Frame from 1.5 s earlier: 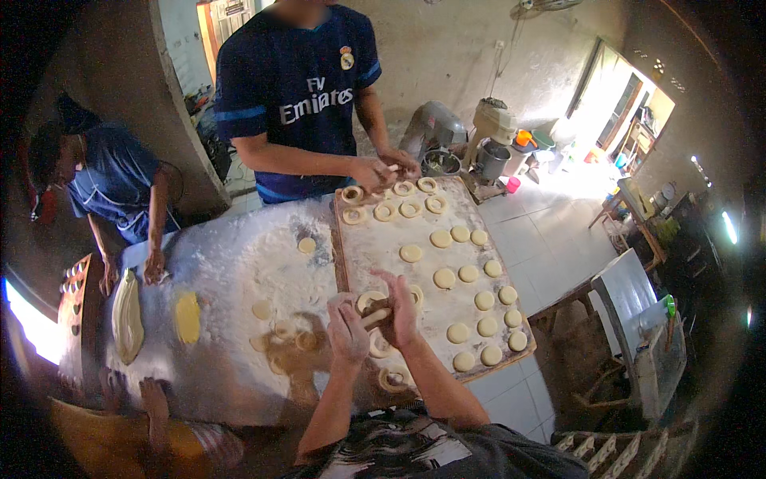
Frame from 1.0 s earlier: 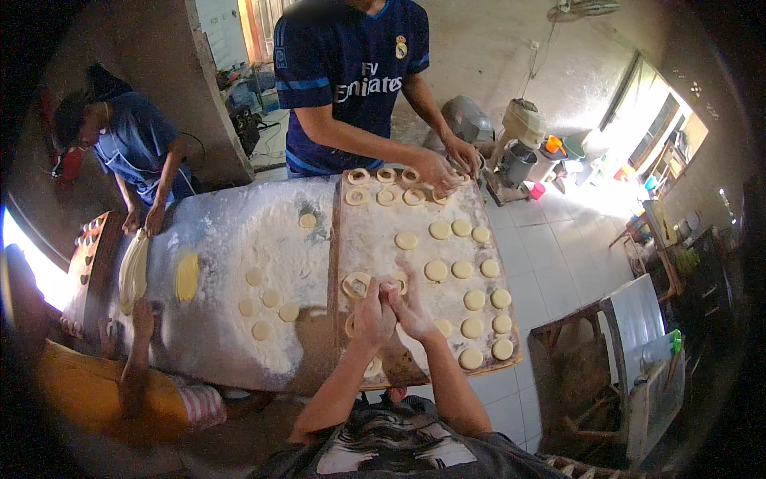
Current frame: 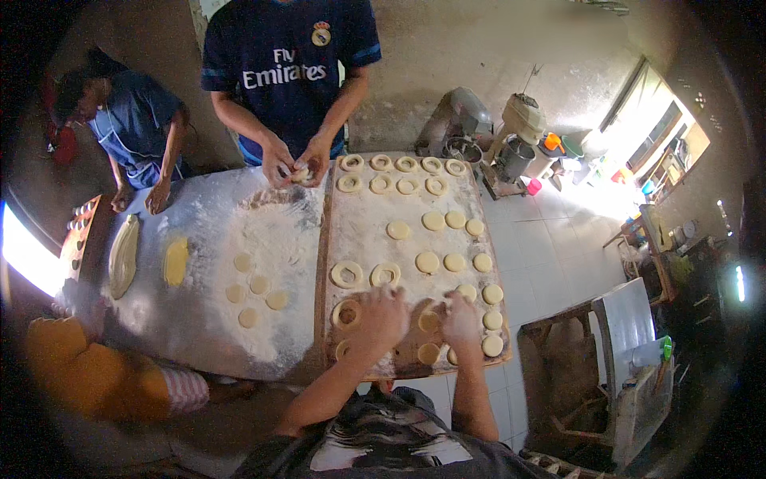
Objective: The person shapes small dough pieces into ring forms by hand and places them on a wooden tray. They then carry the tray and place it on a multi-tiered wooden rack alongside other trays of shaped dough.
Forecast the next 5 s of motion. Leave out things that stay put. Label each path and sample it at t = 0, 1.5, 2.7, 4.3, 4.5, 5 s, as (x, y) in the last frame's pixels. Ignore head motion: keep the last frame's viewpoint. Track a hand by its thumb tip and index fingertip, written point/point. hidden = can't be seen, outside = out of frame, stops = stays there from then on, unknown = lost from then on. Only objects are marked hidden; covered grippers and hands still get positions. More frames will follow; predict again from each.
pale dough piece: hidden (242, 270) (344, 314) (386, 354) stops
pale dough piece: (461, 354) (461, 354) (461, 354) (398, 313) (315, 295) (269, 274)
left hand: (406, 312)/(397, 293) (244, 274)/(242, 263) (336, 302)/(342, 299) (353, 332)/(351, 319) (297, 341)/(298, 330) (265, 285)/(263, 277)
right hand: (439, 312)/(449, 295) (256, 259)/(254, 240) (360, 301)/(353, 283) (390, 319)/(396, 301) (322, 297)/(325, 284) (274, 280)/(280, 266)

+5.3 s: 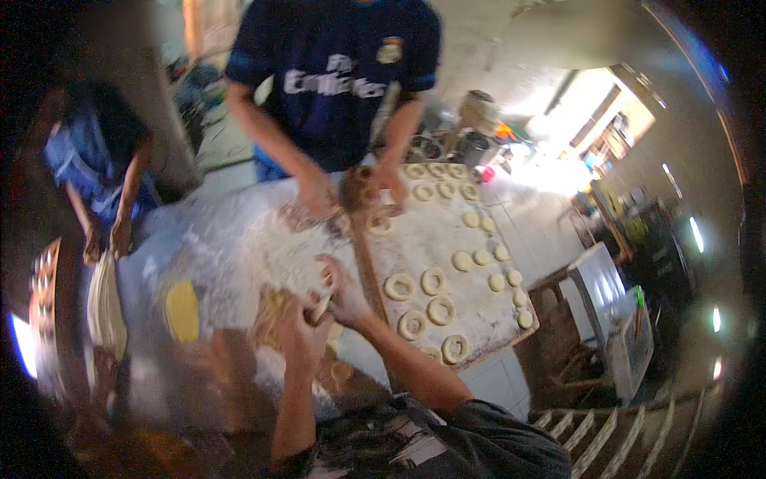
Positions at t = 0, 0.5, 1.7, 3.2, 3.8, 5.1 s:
pale dough piece: (322, 302) (363, 318) (522, 326) (485, 336) stops
pale dough piece: (497, 283) (497, 283) (497, 283) (497, 283) (485, 279) (318, 296)
left hand: (316, 316)/(310, 304) (350, 315)/(345, 301) (505, 313)/(499, 310) (405, 290)/(415, 279) (460, 268)/(458, 255) (315, 295)/(306, 280)
right hand: (320, 296)/(320, 264) (370, 309)/(363, 280) (530, 306)/(509, 290) (439, 298)/(429, 280) (482, 282)/(487, 275) (324, 295)/(318, 272)

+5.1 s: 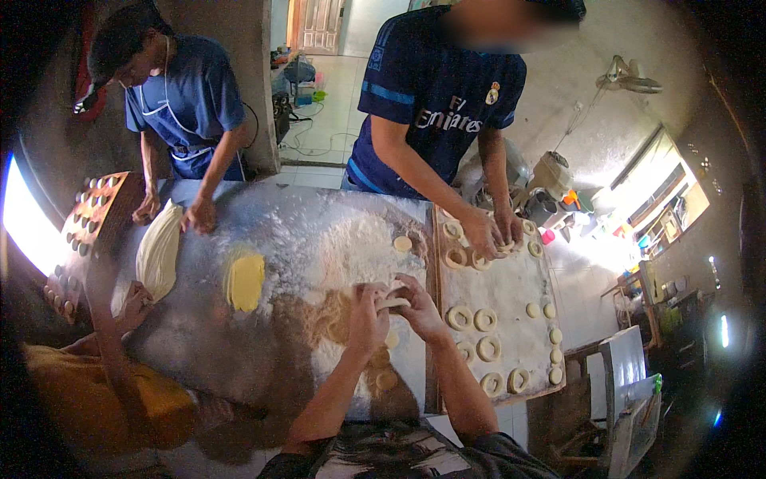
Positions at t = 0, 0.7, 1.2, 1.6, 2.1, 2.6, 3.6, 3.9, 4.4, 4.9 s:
pale dough piece: (393, 303) (463, 334) (526, 341) (517, 350) stops
pale dough piece: (555, 376) (555, 376) (555, 376) (555, 376) (557, 373) (559, 375) (388, 311) (410, 324) (409, 314) (444, 321)
pale dough piece: (557, 356) (557, 356) (557, 356) (557, 356) (557, 356) (561, 349) (316, 302) hidden hidden hidden
left hand: (387, 302)/(384, 287) (446, 316)/(446, 315) (514, 332)/(509, 331) (520, 320)/(504, 304) (529, 352)/(527, 335) (555, 355)/(554, 346) (326, 306)/(322, 297) (332, 312)/(327, 302) (408, 324)/(402, 319) (431, 322)/(434, 299)
right hand: (393, 305)/(393, 283) (464, 316)/(459, 292) (528, 325)/(514, 314) (523, 321)/(532, 311) (549, 363)/(554, 357) (554, 370)/(556, 359) (390, 304)/(393, 300) (409, 325)/(413, 313) (414, 320)/(417, 301) (444, 326)/(453, 296)

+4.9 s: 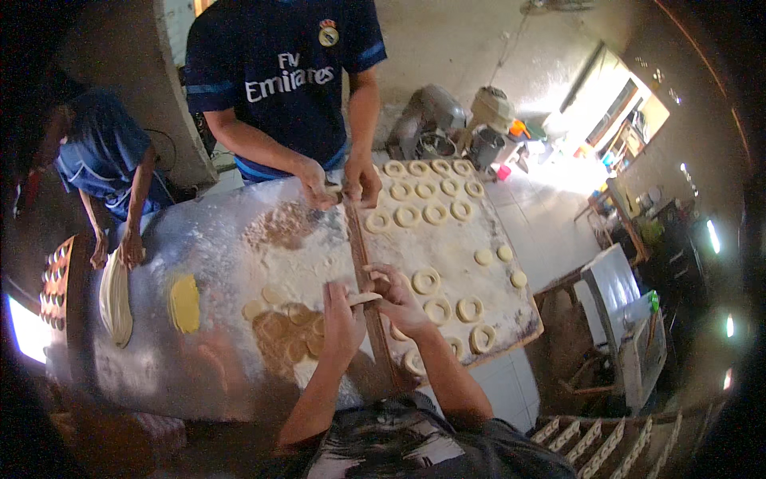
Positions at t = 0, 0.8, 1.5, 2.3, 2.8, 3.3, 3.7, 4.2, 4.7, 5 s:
pale dough piece: (364, 298) (521, 312) (541, 317) (507, 333) stops
pale dough piece: (518, 279) (518, 279) (518, 279) (518, 279) (374, 272) (298, 285) (281, 292) (331, 303) (492, 306) (545, 316)
left hand: (359, 299)/(351, 275) (499, 293)/(491, 291) (534, 302)/(526, 300) (494, 321)/(489, 293) (344, 337)/(335, 321) (301, 298)/(294, 291) (283, 296)/(272, 284) (315, 302)/(319, 296) (471, 293)/(467, 289) (534, 296)/(530, 295)
right hand: (373, 301)/(375, 266) (519, 291)/(504, 284) (538, 304)/(527, 294) (517, 283)/(522, 278) (380, 272)/(376, 259) (310, 281)/(309, 269) (289, 287)/(286, 270) (339, 290)/(325, 278) (507, 288)/(482, 269) (553, 300)/(542, 284)

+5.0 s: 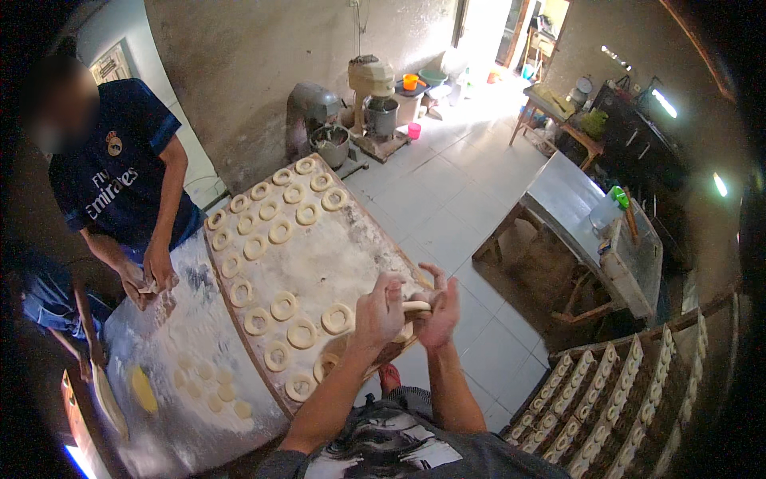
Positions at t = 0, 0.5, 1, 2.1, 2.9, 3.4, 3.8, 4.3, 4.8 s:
pale dough piece: hidden hidden hidden (209, 394) (198, 378) (282, 339) (352, 303) (373, 287) (312, 331)
left hand: (396, 283)/(398, 281) (425, 275)/(411, 264) (426, 302)/(415, 274) (238, 395)/(228, 387) (218, 373)/(204, 362) (267, 329)/(277, 322) (335, 292)/(341, 291) (363, 266)/(346, 260) (274, 383)/(260, 378)
right hand: (426, 278)/(411, 262) (439, 273)/(456, 263) (434, 305)/(454, 280) (225, 387)/(224, 375) (230, 369)/(213, 352) (284, 317)/(275, 290) (352, 281)/(339, 269) (370, 260)/(376, 251) (281, 364)/(273, 349)

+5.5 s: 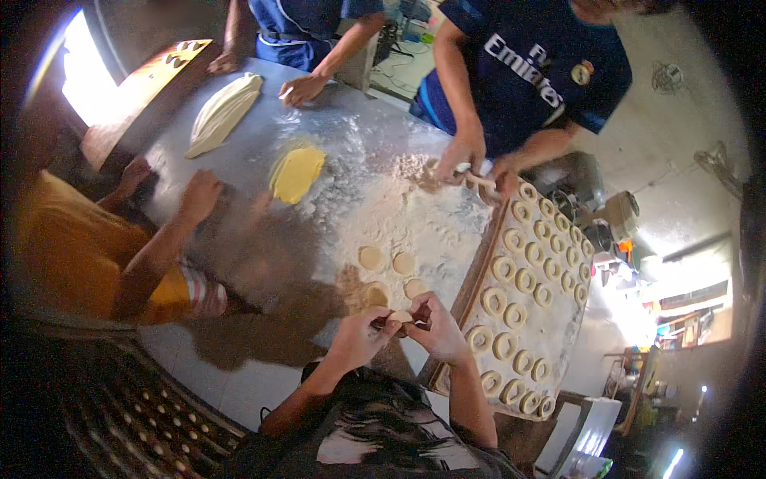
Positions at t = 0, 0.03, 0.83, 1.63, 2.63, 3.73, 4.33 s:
pale dough piece: (400, 317) (402, 317) (463, 322) (556, 367) (557, 374) stops
pale dough piece: (375, 296) (375, 296) hidden hidden (395, 306) (424, 298) (533, 343)
left hand: (393, 326)/(389, 320) (394, 326)/(389, 318) (458, 303)/(458, 292) (570, 360)/(565, 359) (406, 310)/(395, 295) (425, 299)/(421, 275) (534, 326)/(530, 329)
right hand: (406, 327)/(414, 309) (405, 327)/(414, 309) (495, 306)/(493, 276) (581, 371)/(574, 354) (412, 308)/(408, 292) (449, 291)/(446, 274) (556, 335)/(543, 318)

